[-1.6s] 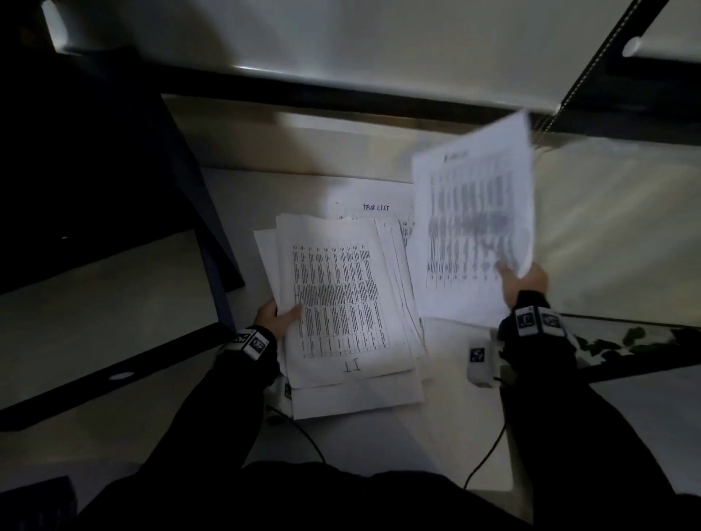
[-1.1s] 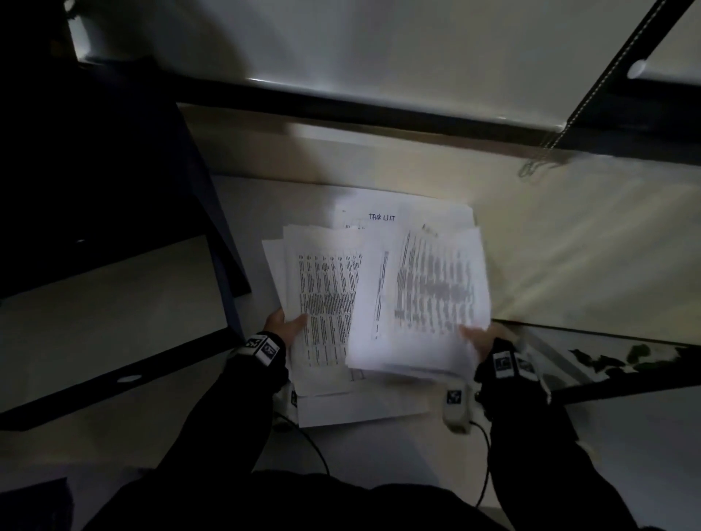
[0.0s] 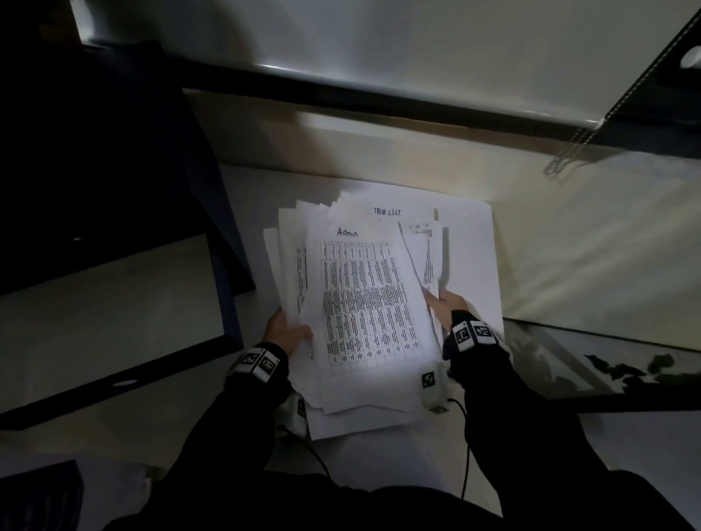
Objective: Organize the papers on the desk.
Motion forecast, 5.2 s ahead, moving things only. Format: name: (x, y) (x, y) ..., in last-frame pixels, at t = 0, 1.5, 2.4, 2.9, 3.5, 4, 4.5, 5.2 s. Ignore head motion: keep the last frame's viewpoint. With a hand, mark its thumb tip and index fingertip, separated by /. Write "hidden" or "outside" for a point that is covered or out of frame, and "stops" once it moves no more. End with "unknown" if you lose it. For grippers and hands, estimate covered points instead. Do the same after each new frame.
stack of printed papers: (361, 307) (407, 221) (441, 262) (442, 250) (437, 242) (429, 244) (419, 241) (417, 246)
left hand: (310, 332)/(300, 309) (350, 253)/(307, 220) (410, 260)/(362, 195) (387, 245)/(376, 227) (391, 211)/(326, 150) (398, 225)/(346, 179) (374, 225)/(364, 207) (387, 246)/(362, 219)
right hand: (422, 289)/(429, 299) (465, 274)/(480, 253) (488, 261)/(518, 253) (489, 254)/(505, 246) (511, 222)/(544, 204) (535, 218)/(533, 200) (480, 229)/(500, 207) (474, 243)/(487, 232)

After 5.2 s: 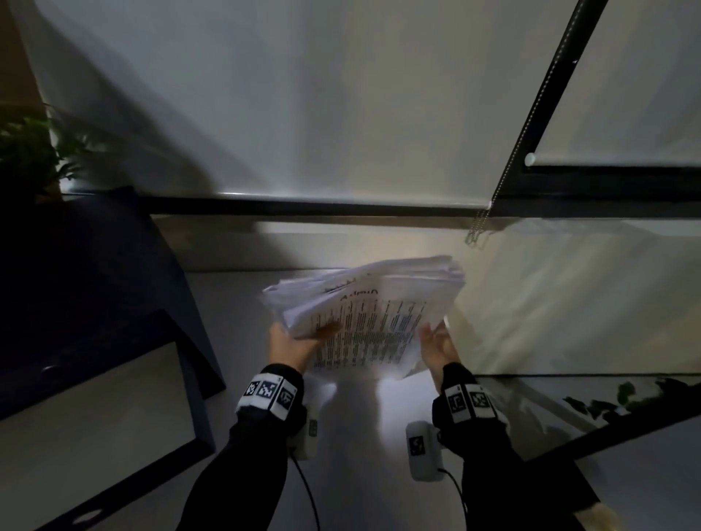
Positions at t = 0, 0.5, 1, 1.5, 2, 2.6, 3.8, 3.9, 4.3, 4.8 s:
stack of printed papers: (367, 321) (357, 308) (346, 307) (344, 306) (344, 313) (333, 318) (355, 340) stops
left hand: (341, 325)/(316, 305) (332, 325)/(319, 313) (324, 314)/(307, 300) (315, 303)/(301, 296) (318, 313)/(296, 294) (316, 309)/(294, 289) (279, 330)/(259, 325) (259, 322)/(247, 325) (264, 313)/(262, 315) (271, 314)/(263, 318)
right hand: (413, 311)/(425, 300) (416, 344)/(414, 333) (409, 340)/(403, 333) (380, 302)/(400, 277) (387, 278)/(419, 240) (339, 307)/(347, 232) (422, 336)/(434, 320) (429, 315)/(438, 311) (430, 301)/(450, 299) (424, 303)/(440, 305)

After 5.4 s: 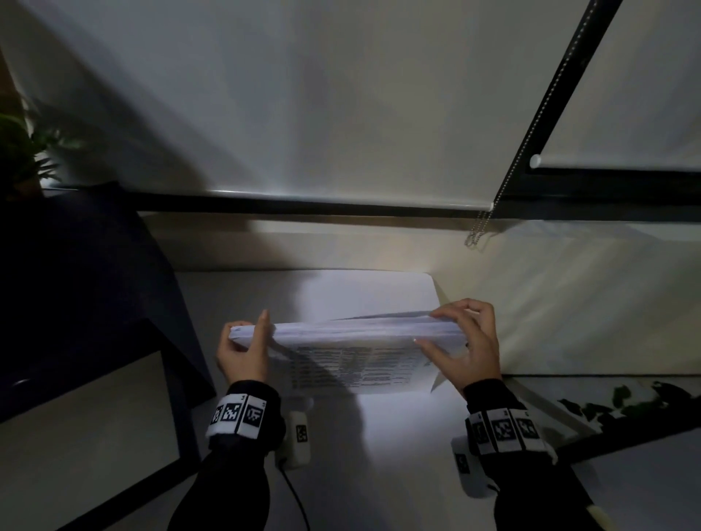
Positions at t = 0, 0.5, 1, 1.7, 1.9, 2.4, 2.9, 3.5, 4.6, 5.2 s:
stack of printed papers: (350, 353) (350, 352) (349, 351) (347, 328) (352, 328) (349, 333) (352, 332) (360, 341) (383, 316) (389, 336)
left hand: (264, 314)/(255, 330) (259, 316)/(255, 337) (247, 321)/(240, 342) (243, 314)/(248, 341) (259, 324)/(265, 335) (261, 311)/(252, 312) (274, 299)/(257, 297) (367, 320)/(362, 306) (331, 309)/(327, 298) (355, 313)/(322, 286)
right hand: (417, 340)/(430, 319) (420, 360)/(428, 324) (426, 337)/(441, 311) (421, 328)/(423, 316) (420, 327)/(436, 305) (437, 292)/(442, 296) (426, 325)/(428, 307) (419, 347)/(470, 326) (436, 317)/(445, 293) (435, 320)/(462, 289)

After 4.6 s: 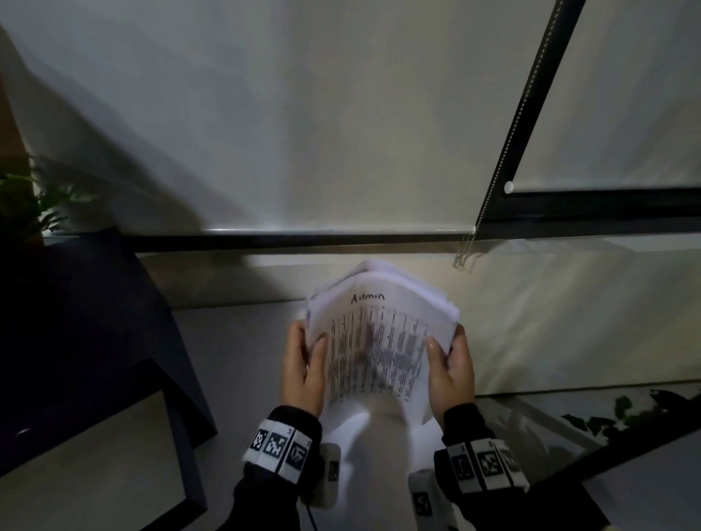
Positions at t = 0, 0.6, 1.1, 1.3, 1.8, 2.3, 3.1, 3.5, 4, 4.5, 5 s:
stack of printed papers: (379, 342) (386, 361) (380, 351) (376, 345) (341, 343) (334, 338) (339, 357) (354, 313) (339, 341) (339, 321) (344, 325)
left hand: (329, 338)/(325, 327) (352, 340)/(319, 316) (351, 334)/(314, 301) (331, 329)/(314, 312) (285, 314)/(267, 291) (257, 300)/(255, 306) (214, 286)/(255, 311) (318, 343)/(291, 315) (319, 350)/(270, 329) (280, 328)/(278, 316) (319, 335)/(285, 311)
right hand: (429, 339)/(436, 315) (428, 342)/(452, 311) (419, 313)/(446, 290) (423, 320)/(431, 302) (381, 334)/(410, 303) (389, 278)/(398, 280) (355, 345)/(367, 324) (387, 313)/(388, 308) (377, 333)/(389, 308) (390, 317)/(398, 292) (377, 327)/(396, 293)

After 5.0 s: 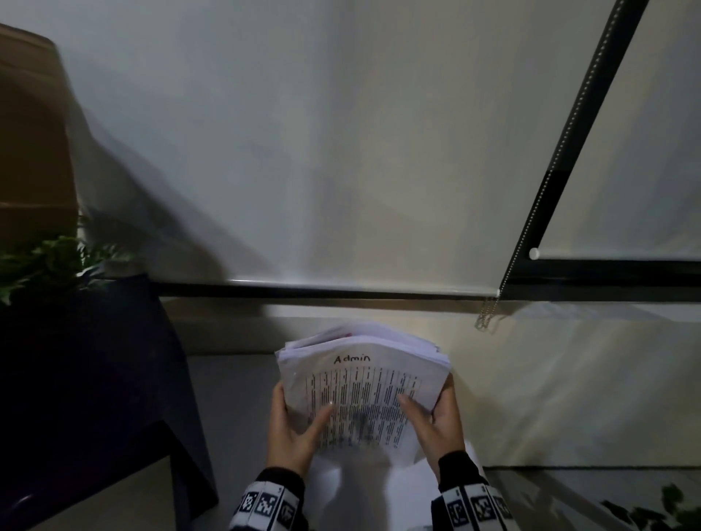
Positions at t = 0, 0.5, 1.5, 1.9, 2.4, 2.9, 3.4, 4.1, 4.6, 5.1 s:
stack of printed papers: (364, 394) (362, 406) (408, 413) (373, 425) (367, 428) (368, 461) (363, 465) (358, 449) stops
left hand: (338, 405)/(304, 374) (329, 411)/(316, 390) (308, 470)/(303, 469) (274, 442)/(266, 420) (283, 455)/(278, 428) (261, 457)/(251, 455) (269, 450)/(246, 444) (268, 459)/(241, 438) (250, 421)/(251, 430) (251, 414)/(251, 428)
right hand: (398, 397)/(419, 362) (399, 390)/(404, 381) (456, 417)/(458, 408) (450, 465)/(459, 448) (445, 445)/(447, 408) (452, 416)/(451, 407) (430, 450)/(456, 425) (438, 460)/(449, 426) (447, 399)/(454, 402) (416, 456)/(450, 412)

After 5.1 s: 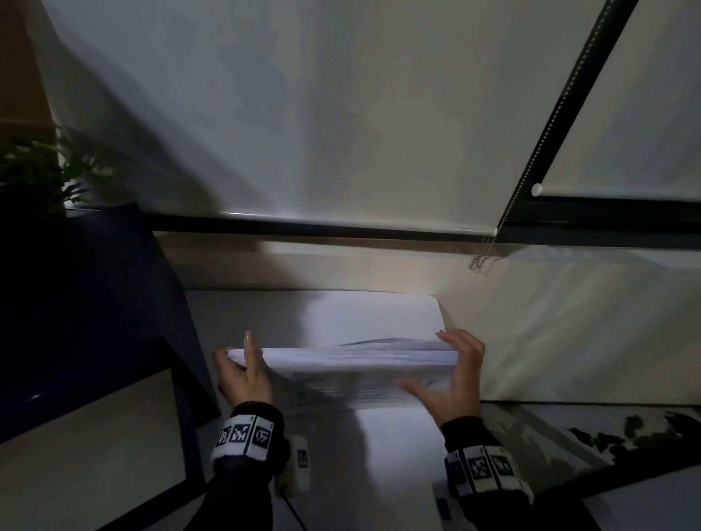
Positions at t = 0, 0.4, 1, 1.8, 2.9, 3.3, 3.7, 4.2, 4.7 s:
stack of printed papers: (345, 370) (346, 376) (347, 374) (345, 373) (349, 378) (346, 376) (350, 376) (395, 322) (357, 341)
left hand: (246, 335)/(247, 348) (243, 334)/(247, 349) (243, 334)/(249, 346) (239, 334)/(245, 343) (250, 331)/(253, 347) (245, 331)/(254, 347) (355, 359)/(352, 349) (335, 337)/(334, 345) (328, 374)/(319, 360)
right hand: (401, 373)/(437, 335) (410, 378)/(427, 337) (419, 375)/(435, 351) (438, 375)/(423, 357) (425, 383)/(428, 364) (432, 357)/(424, 347) (437, 350)/(431, 351) (405, 356)/(414, 334) (391, 330)/(441, 282)

